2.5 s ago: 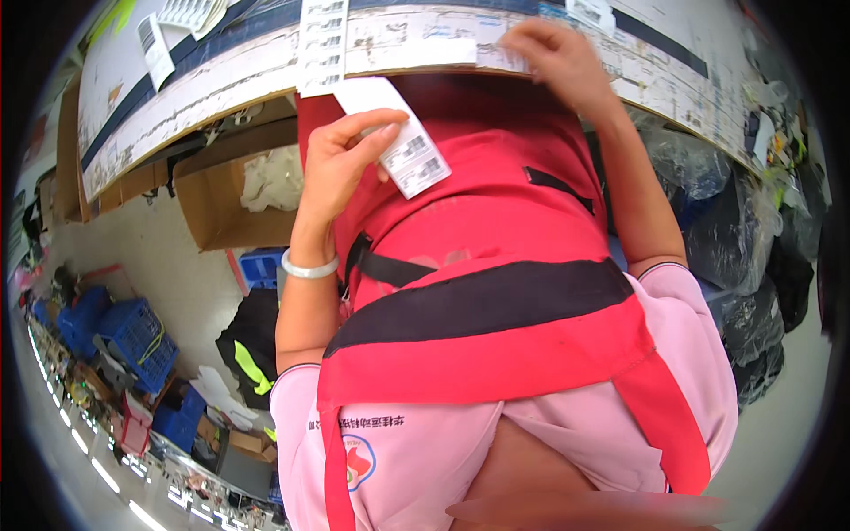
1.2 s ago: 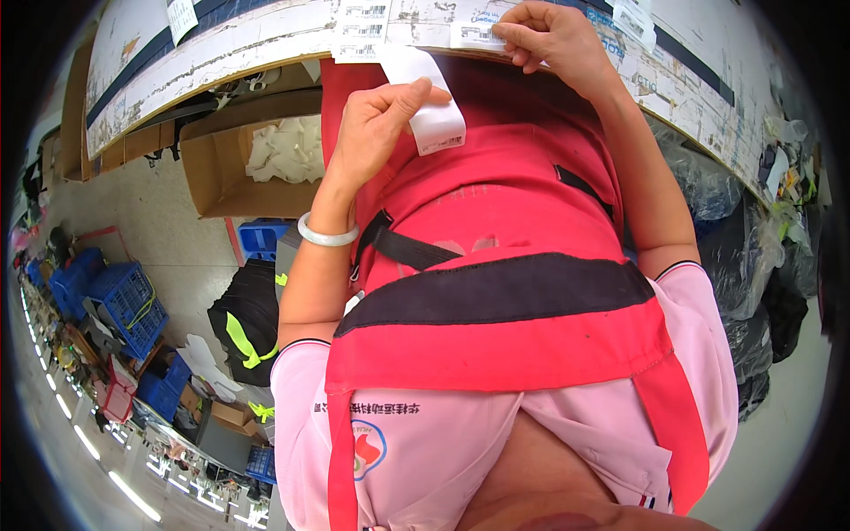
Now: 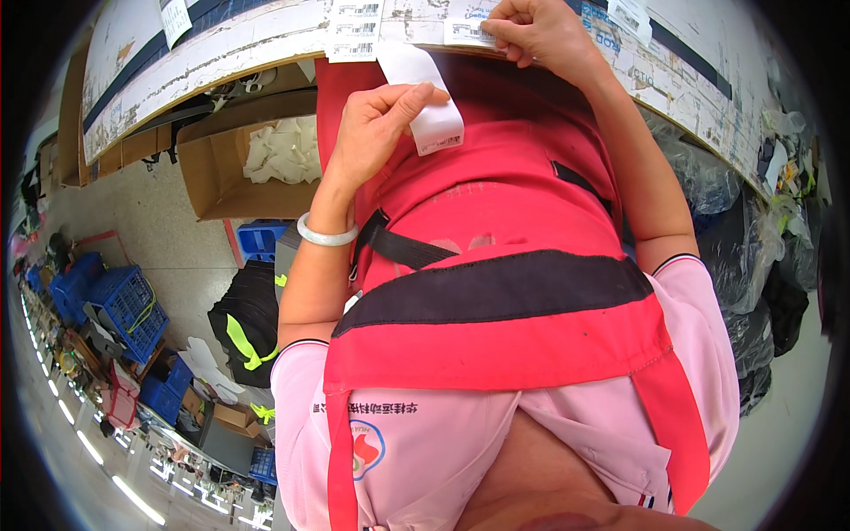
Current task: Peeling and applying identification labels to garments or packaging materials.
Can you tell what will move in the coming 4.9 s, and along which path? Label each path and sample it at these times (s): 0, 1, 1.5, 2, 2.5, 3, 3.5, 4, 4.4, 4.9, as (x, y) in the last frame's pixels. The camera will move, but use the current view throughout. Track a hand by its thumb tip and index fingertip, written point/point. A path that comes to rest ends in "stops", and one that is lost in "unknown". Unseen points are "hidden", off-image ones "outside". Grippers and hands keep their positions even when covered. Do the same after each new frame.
white barcode label strip: (422, 98) (424, 94) (404, 76) (413, 87) (415, 87) (417, 86) (422, 106) (305, 148) hidden hidden
small barcode label: (441, 143) (451, 128) (425, 97) (479, 27) (472, 30) (470, 30) (504, 16) (622, 17) hidden hidden
left hand: (427, 89)/(442, 99) (433, 106)/(441, 88) (432, 108)/(437, 96) (419, 87)/(435, 100) (423, 91)/(439, 103) (429, 95)/(440, 104) (437, 132)/(446, 121) (294, 142)/(298, 123) (282, 171)/(263, 172) (310, 109)/(316, 101)
right hand: (490, 24)/(495, 32) (571, 30)/(573, 29) (455, 93)/(452, 93) (505, 24)/(501, 28) (499, 24)/(499, 30) (495, 23)/(497, 32) (536, 18)/(527, 25) (635, 29)/(646, 31) (450, 29)/outside (372, 43)/(371, 35)

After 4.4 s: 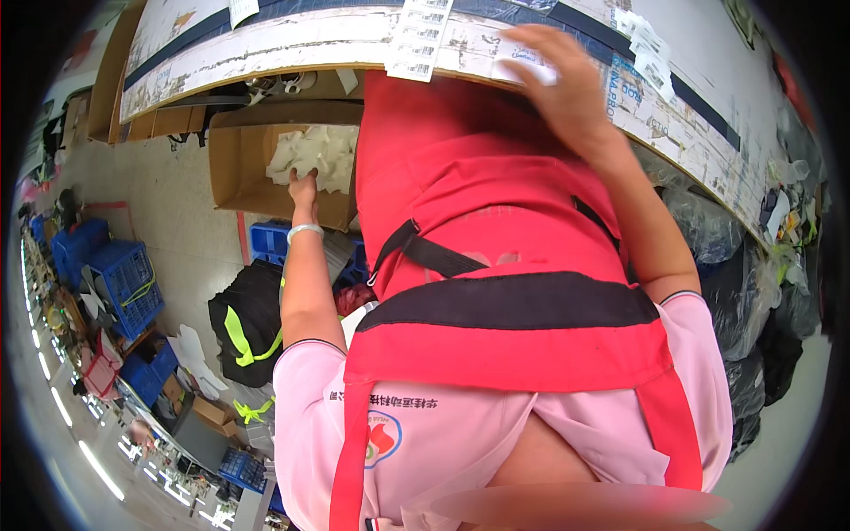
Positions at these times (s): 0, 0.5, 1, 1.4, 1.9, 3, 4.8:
white barcode label strip: (417, 40) (424, 37) (418, 82) (433, 63) (396, 113) (454, 148) (467, 140)
white barcode label strip: hidden hidden hidden (389, 39) (407, 43) stops
left hand: (313, 168)/(294, 165) (361, 111)/(368, 106) (416, 85)/(433, 87) (407, 67)/(417, 70) (383, 76)/(397, 72) (474, 125)/(473, 112) (473, 112)/(477, 110)
right hand: (506, 65)/(509, 35) (436, 64)/(436, 55) (442, 107)/(458, 114) (451, 94)/(450, 99) (437, 147)/(442, 152) (482, 135)/(471, 141) unknown

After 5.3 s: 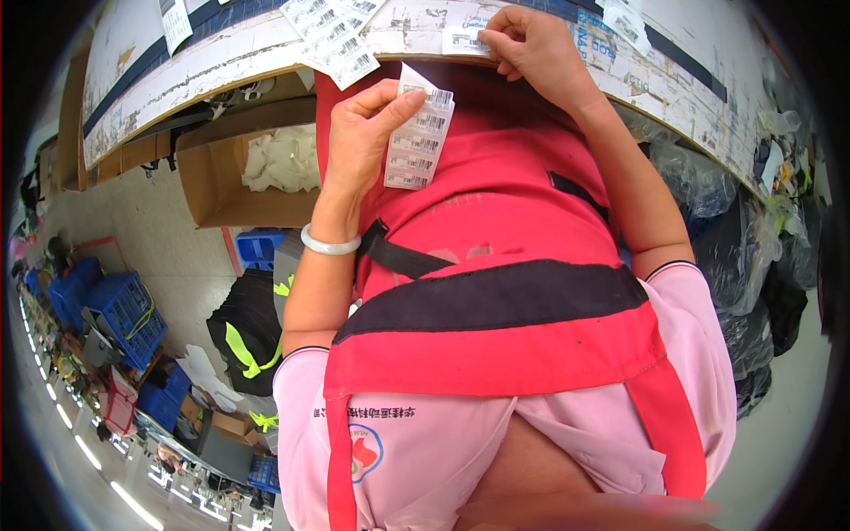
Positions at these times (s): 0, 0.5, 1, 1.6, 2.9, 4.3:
small barcode label: (466, 41) (619, 25) hidden hidden hidden hidden
small barcode label: (430, 97) (423, 95) (440, 89) (466, 41) (469, 40) hidden
small barcode label: hidden hidden (432, 111) (409, 120) (416, 120) (421, 104)
small barcode label: hidden hidden hidden (411, 143) (416, 145) (423, 128)
left hand: (419, 98)/(426, 95) (409, 94)/(416, 91) (423, 89)/(430, 86) (389, 73)/(408, 85) (399, 74)/(417, 89) (393, 63)/(397, 40)
right hand: (489, 34)/(492, 41) (628, 33)/(629, 35) (475, 83)/(468, 83) (493, 43)/(492, 47) (493, 33)/(496, 41) (440, 116)/(446, 124)

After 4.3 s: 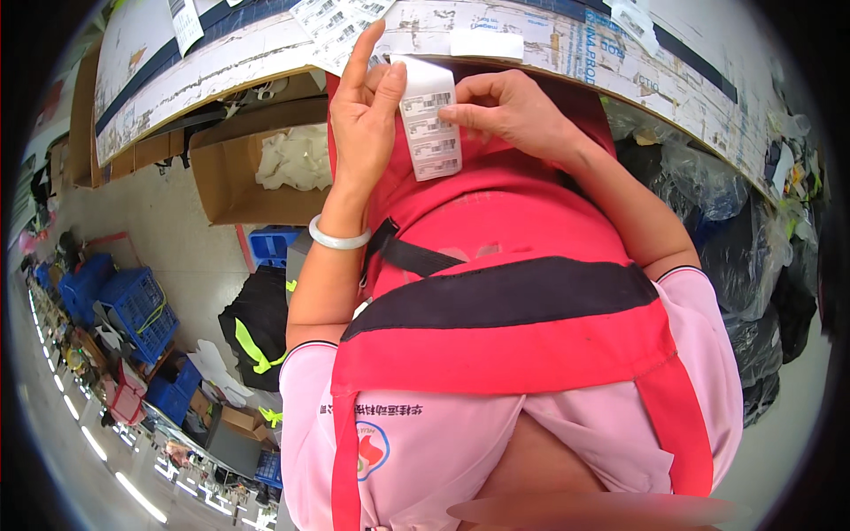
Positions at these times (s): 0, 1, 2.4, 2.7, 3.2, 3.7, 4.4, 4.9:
small barcode label: (428, 105) (482, 38) (489, 40) (617, 15) hidden hidden hidden hidden
small barcode label: (430, 129) (433, 134) (440, 128) (430, 127) (438, 115) (430, 109) (478, 38) (476, 42)
left hand: (399, 65)/(402, 42) (420, 80)/(439, 92) (418, 78)/(442, 78) (422, 112)/(432, 92) (425, 104)/(436, 89) (438, 117)/(440, 100) (422, 87)/(440, 102) (428, 92)/(443, 102)
right hand: (446, 117)/(453, 125) (505, 30)/(507, 38) (515, 31)/(512, 41) (630, 21)/(628, 26) (490, 96)/(488, 95) (461, 96)/(458, 92) (505, 30)/(506, 37) (498, 34)/(500, 39)

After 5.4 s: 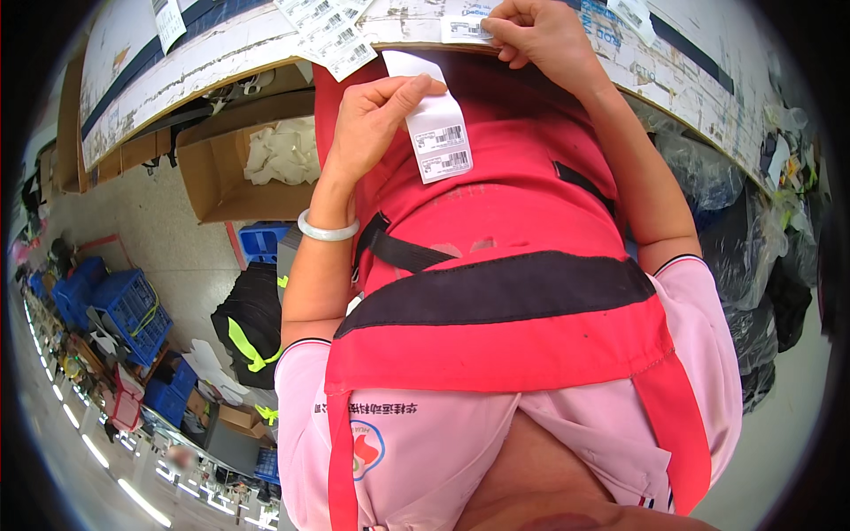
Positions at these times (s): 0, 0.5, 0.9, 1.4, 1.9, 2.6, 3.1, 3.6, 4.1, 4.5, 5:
white barcode label strip: (432, 117) (427, 117) (429, 103) (425, 94) (435, 104) (423, 100) (425, 100) (421, 98) (419, 86) (409, 78) (417, 94)
small barcode label: (469, 29) (539, 11) (633, 10) hidden hidden hidden hidden hidden hidden hidden hidden
small barcode label: (438, 138) (436, 137) (441, 125) (431, 90) (470, 39) (471, 30) (468, 29) (624, 10) hidden hidden hidden
small barcode label: (445, 163) (444, 164) (453, 150) (447, 119) (459, 137) (439, 144) (442, 144) (442, 142) (447, 120) (434, 95) (477, 28)
left hand: (424, 82)/(440, 91) (407, 85)/(426, 87) (425, 98)/(437, 85) (436, 102)/(438, 86) (415, 76)/(438, 94) (426, 86)/(440, 93) (430, 87)/(441, 95) (434, 110)/(437, 86) (432, 91)/(439, 75) (436, 107)/(442, 101) (422, 86)/(442, 106)
right hand: (490, 22)/(493, 31) (568, 9)/(562, 15) (635, 17)/(647, 18) (457, 96)/(459, 101) (494, 34)/(489, 36) (494, 22)/(495, 28) (491, 23)/(493, 30) (639, 14)/(641, 22) (474, 122)/(472, 121) (460, 81)/(458, 82) (504, 19)/(506, 25)

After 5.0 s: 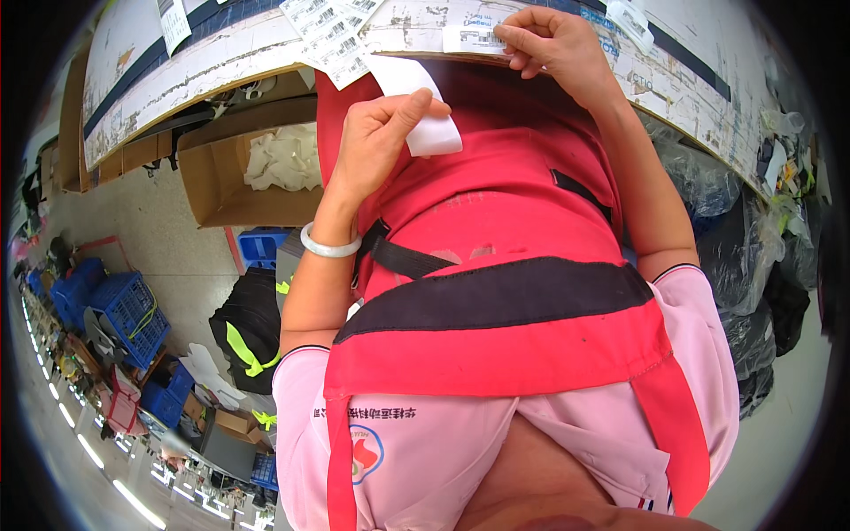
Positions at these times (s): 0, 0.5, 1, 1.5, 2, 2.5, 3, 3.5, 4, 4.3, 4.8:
white barcode label strip: (418, 102) (420, 103) (424, 105) (403, 118) (279, 152) hidden hidden hidden hidden hidden hidden
white barcode label strip: (327, 42) (327, 42) (327, 42) (327, 42) (327, 42) (328, 43) (353, 127) (400, 154) (416, 148) (429, 146) (439, 126)
small barcode label: (478, 37) (472, 38) (469, 40) (628, 15) hidden hidden hidden hidden hidden hidden hidden
small barcode label: hidden hidden hidden hidden hidden hidden hidden (399, 101) (418, 98) (429, 108) (449, 75)
left hand: (423, 94)/(442, 115) (432, 100)/(446, 115) (438, 103)/(452, 118) (414, 133)/(425, 117) (281, 148)/(285, 137) (326, 75)/(348, 82) (360, 116)/(378, 112) (434, 111)/(441, 109) (436, 110)/(440, 105) (451, 117)/(448, 100) (448, 98)/(454, 93)
right hand: (505, 28)/(507, 34) (495, 29)/(498, 36) (490, 32)/(492, 40) (648, 20)/(645, 22) (629, 16)/(638, 10) (445, 51)/(443, 39) (405, 143)/(415, 143) (433, 90)/(429, 91) (459, 96)/(449, 100) (456, 119)/(445, 126) (477, 71)/(471, 77)

